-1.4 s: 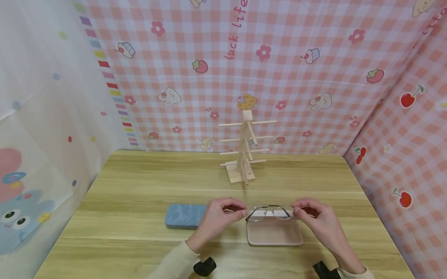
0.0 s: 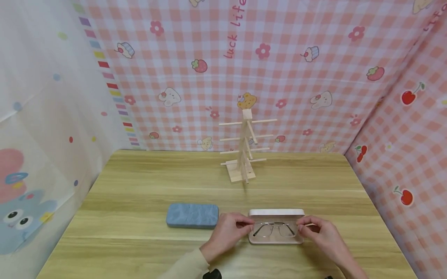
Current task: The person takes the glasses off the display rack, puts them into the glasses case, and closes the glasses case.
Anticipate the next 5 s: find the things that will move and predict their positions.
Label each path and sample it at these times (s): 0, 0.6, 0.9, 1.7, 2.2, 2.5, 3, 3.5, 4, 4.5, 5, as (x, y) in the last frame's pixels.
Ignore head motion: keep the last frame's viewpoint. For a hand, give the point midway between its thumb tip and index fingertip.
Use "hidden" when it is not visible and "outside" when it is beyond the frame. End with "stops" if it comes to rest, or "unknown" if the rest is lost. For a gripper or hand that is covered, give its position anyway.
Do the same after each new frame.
left hand: (252, 222) (252, 223) (252, 223) (251, 223) (250, 223) (248, 223) (243, 209) (251, 204) (253, 206) (252, 209) (251, 209)
right hand: (292, 222) (292, 223) (293, 224) (292, 224) (293, 223) (296, 222) (309, 209) (296, 206) (292, 208) (289, 209) (288, 208)

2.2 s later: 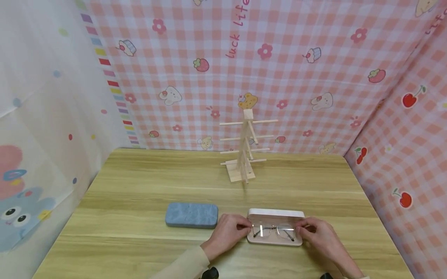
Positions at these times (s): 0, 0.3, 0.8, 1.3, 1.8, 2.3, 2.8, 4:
left hand: (249, 223) (248, 223) (242, 209) (251, 204) (253, 206) (252, 209) (251, 210) (249, 219)
right hand: (292, 224) (295, 223) (308, 209) (296, 206) (291, 209) (289, 210) (287, 208) (286, 218)

